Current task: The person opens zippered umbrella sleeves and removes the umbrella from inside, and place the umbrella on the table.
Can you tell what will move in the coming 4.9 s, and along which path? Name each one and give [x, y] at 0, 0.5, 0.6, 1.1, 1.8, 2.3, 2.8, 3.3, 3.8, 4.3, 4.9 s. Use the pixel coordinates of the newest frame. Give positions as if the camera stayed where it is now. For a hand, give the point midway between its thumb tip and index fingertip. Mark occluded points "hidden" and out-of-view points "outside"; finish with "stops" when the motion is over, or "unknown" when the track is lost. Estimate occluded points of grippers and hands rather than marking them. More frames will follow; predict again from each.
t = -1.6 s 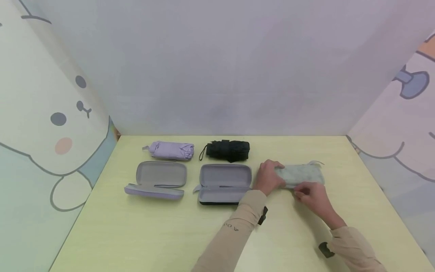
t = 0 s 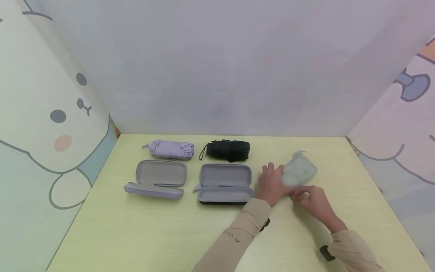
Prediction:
pale green zippered umbrella case: [295, 175] [293, 176] [293, 176] [293, 175] [287, 176] [285, 177] [285, 176] [284, 177] stops
right hand: [298, 198] [303, 198] [303, 199] [304, 199] [305, 201] [305, 202] [304, 202] [306, 202] [308, 204] [304, 209] [301, 211]

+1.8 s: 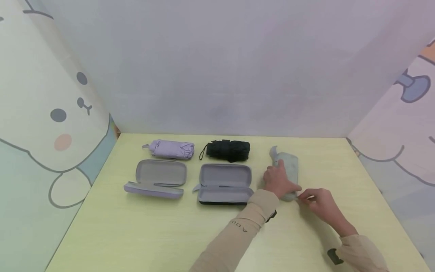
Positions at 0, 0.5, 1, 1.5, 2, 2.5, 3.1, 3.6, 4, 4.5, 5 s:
pale green zippered umbrella case: [287, 176] [285, 177] [285, 177] [284, 177] [283, 178] [283, 179] [283, 181] [284, 183] [286, 185] [289, 186] [290, 186]
left hand: [294, 178] [293, 177] [294, 186] [293, 185] [292, 184] [292, 185] [293, 186] [287, 176] [283, 173] [279, 174] [279, 177]
right hand: [304, 202] [305, 203] [304, 202] [306, 203] [308, 205] [303, 210] [301, 212] [303, 212] [309, 212] [316, 212] [317, 212]

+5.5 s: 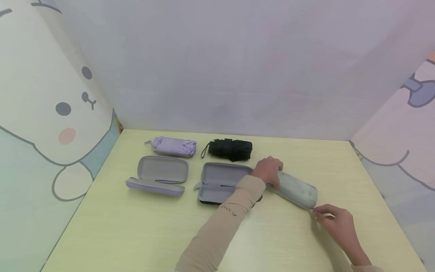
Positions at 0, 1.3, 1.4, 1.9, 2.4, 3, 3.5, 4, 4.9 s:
pale green zippered umbrella case: [292, 189] [298, 191] [298, 191] [300, 190] stops
left hand: [279, 181] [284, 188] [286, 189] stops
right hand: [318, 216] [327, 211] [327, 211] [324, 210] [320, 208] [313, 206] [305, 205] [298, 205] [309, 197]

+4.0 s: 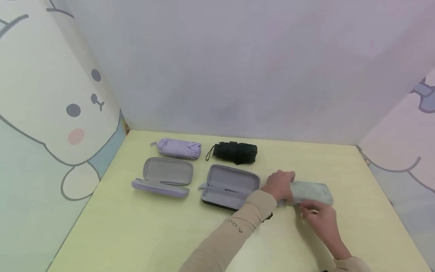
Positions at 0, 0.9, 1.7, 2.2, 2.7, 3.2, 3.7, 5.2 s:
pale green zippered umbrella case: [307, 193] [307, 193] [307, 205] [307, 208] [308, 211] [308, 211] [307, 212] [305, 208]
light blue folded umbrella: hidden hidden [302, 193] [303, 193] [302, 193] [302, 193] [303, 194] [314, 176]
left hand: [293, 194] [293, 194] [315, 217] [315, 237] [307, 249] [306, 249] [303, 247] [301, 237]
right hand: [303, 210] [315, 202] [329, 187] [318, 194] [318, 198] [321, 199] [320, 199] [334, 181]

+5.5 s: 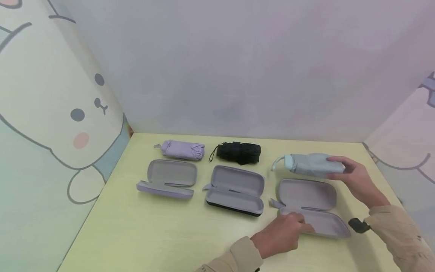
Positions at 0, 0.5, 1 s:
light blue folded umbrella: [315, 165] [301, 160] [299, 161]
right hand: [331, 168] [315, 162] [313, 161]

